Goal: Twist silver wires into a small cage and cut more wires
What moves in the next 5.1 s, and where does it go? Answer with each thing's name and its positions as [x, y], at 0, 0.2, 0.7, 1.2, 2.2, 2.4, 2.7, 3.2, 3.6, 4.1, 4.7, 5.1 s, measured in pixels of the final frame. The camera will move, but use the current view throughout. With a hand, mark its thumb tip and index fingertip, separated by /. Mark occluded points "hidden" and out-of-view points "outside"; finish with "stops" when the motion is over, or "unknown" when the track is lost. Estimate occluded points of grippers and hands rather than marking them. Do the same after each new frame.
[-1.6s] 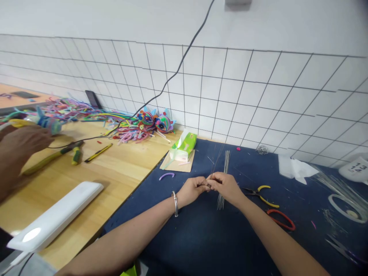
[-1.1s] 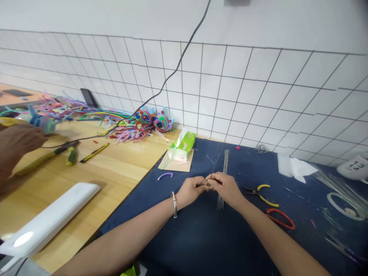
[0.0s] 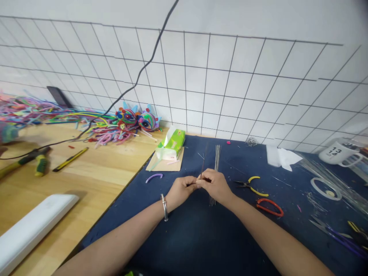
red-handled scissors: [267, 207] [267, 207] [267, 207] [256, 213] [233, 197] [225, 190] [215, 191] [217, 192] [217, 191] [216, 192] [221, 199] [222, 191]
small silver wire bundle with white sleeve: [200, 178] [200, 178] [200, 179] [201, 180] [200, 179] [199, 177] [199, 178] [203, 183] [204, 183] [203, 184] [204, 188] [202, 193]
left hand: [200, 185]/[200, 189] [200, 185]/[200, 189] [200, 186]/[200, 189] [200, 187]/[200, 189] [199, 185]/[201, 189] [198, 184]/[200, 188] [199, 183]/[201, 187] [202, 187]/[204, 192] [202, 188]/[205, 191] [202, 187]/[205, 191] [203, 193]/[204, 197] [205, 194]/[203, 197]
right hand: [199, 182]/[201, 185] [199, 181]/[201, 185] [202, 183]/[201, 184] [258, 215]/[250, 207] [230, 201]/[224, 188] [220, 190]/[217, 181] [209, 194]/[208, 183] [210, 195]/[209, 181] [210, 195]/[209, 182] [210, 198]/[209, 183] [218, 197]/[216, 197] [217, 199]/[218, 202]

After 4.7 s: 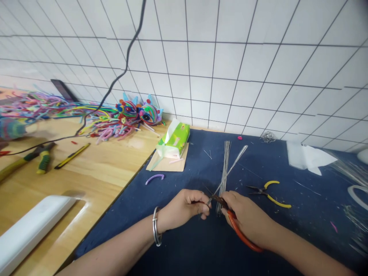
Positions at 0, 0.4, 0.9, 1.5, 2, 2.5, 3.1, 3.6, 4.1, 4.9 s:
red-handled scissors: [233, 219] [234, 206] [229, 196] [226, 189] [229, 194] [229, 192] [227, 191] [226, 190] [225, 196] [337, 267]
small silver wire bundle with white sleeve: [210, 199] [208, 206] [206, 202] [207, 204] [206, 204] [206, 202] [206, 203] [205, 203] [205, 208] [199, 187]
left hand: [210, 207]/[211, 211] [212, 210]/[210, 212] [211, 204]/[209, 210] [212, 205]/[212, 210] [211, 205]/[210, 209] [211, 203]/[209, 207] [211, 205]/[208, 208] [212, 204]/[209, 209] [210, 208]/[210, 212] [202, 186]/[204, 185]
right hand: [229, 211]/[225, 210] [227, 214]/[228, 218] [230, 216]/[222, 216] [218, 204]/[226, 211] [229, 214]/[225, 214] [229, 214]/[223, 215] [224, 212]/[226, 213] [226, 214]/[226, 211] [221, 214]/[225, 216] unknown

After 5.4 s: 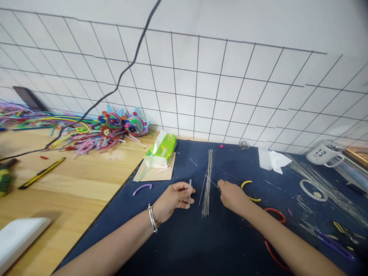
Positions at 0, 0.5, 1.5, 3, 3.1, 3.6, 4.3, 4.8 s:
small silver wire bundle with white sleeve: [190, 192] [196, 195] [192, 192] [180, 176] [182, 176] [187, 179] stops
short silver wire pieces: [203, 189] [200, 179] [197, 178] [203, 202] [212, 190] [221, 174] [217, 158] [218, 160]
left hand: [193, 189]/[193, 191] [199, 191]/[198, 194] [195, 187]/[194, 191] [183, 175]/[184, 176] [184, 175]/[186, 176] [189, 177]/[190, 179] stops
right hand: [226, 193]/[222, 189] [207, 187]/[206, 189] [199, 183]/[203, 185] [204, 199]/[199, 193] [212, 188]/[209, 182] [222, 174]/[219, 172] [212, 158]/[216, 158] [213, 159]/[216, 159]

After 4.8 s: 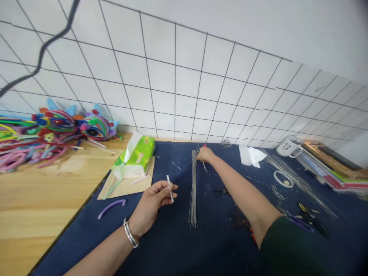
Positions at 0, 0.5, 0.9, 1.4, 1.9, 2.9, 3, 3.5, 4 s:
small silver wire bundle with white sleeve: [170, 189] [171, 188] [171, 188] [171, 187] [160, 179] [171, 188] [171, 188] [173, 192] [175, 192]
short silver wire pieces: [202, 161] [206, 161] [208, 168] [203, 173] [176, 193] [177, 194] [178, 194] [180, 188] [181, 187]
left hand: [173, 187]/[175, 187] [174, 186]/[175, 187] [174, 187]/[175, 187] [173, 186]/[174, 187] [165, 181]/[166, 180] [172, 188]/[172, 190] [174, 190]/[173, 191] [176, 195]/[174, 196] [177, 196]/[175, 196]
right hand: [198, 160]/[200, 160] [205, 158]/[205, 158] [209, 166]/[209, 166] [205, 173]/[204, 174] [177, 198]/[176, 199] [177, 199]/[175, 201] [177, 198]/[176, 200] [179, 197]/[179, 200] [178, 198]/[180, 201]

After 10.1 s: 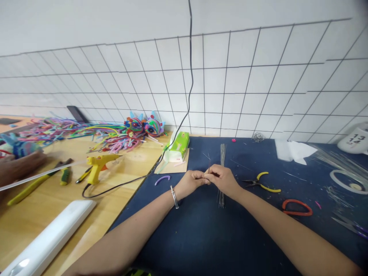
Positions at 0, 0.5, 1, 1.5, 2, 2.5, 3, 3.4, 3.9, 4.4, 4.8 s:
red-handled scissors: [294, 209] [294, 209] [294, 209] [294, 209] [292, 221] [297, 224] [236, 179] [216, 168] [219, 173] [219, 174] [225, 187]
small silver wire bundle with white sleeve: [205, 176] [207, 174] [209, 171] [206, 170] [207, 172] [209, 174] [207, 171] [202, 165] [207, 172] [207, 174] [207, 191]
left hand: [209, 181]/[210, 182] [210, 181]/[210, 184] [210, 178]/[210, 182] [208, 175]/[208, 178] [209, 177]/[209, 179] [211, 180]/[212, 181] [209, 178]/[210, 179] [203, 171]/[205, 171] [207, 174]/[209, 178] [208, 177]/[210, 179] [211, 192]/[211, 195]
right hand: [207, 175]/[209, 180] [209, 175]/[211, 180] [211, 171]/[210, 175] [248, 176]/[242, 179] [317, 241]/[292, 217] [312, 235]/[285, 215] [237, 183]/[228, 176] [214, 177]/[216, 169] [214, 185]/[216, 173] [216, 182]/[216, 176] [223, 193]/[223, 194]

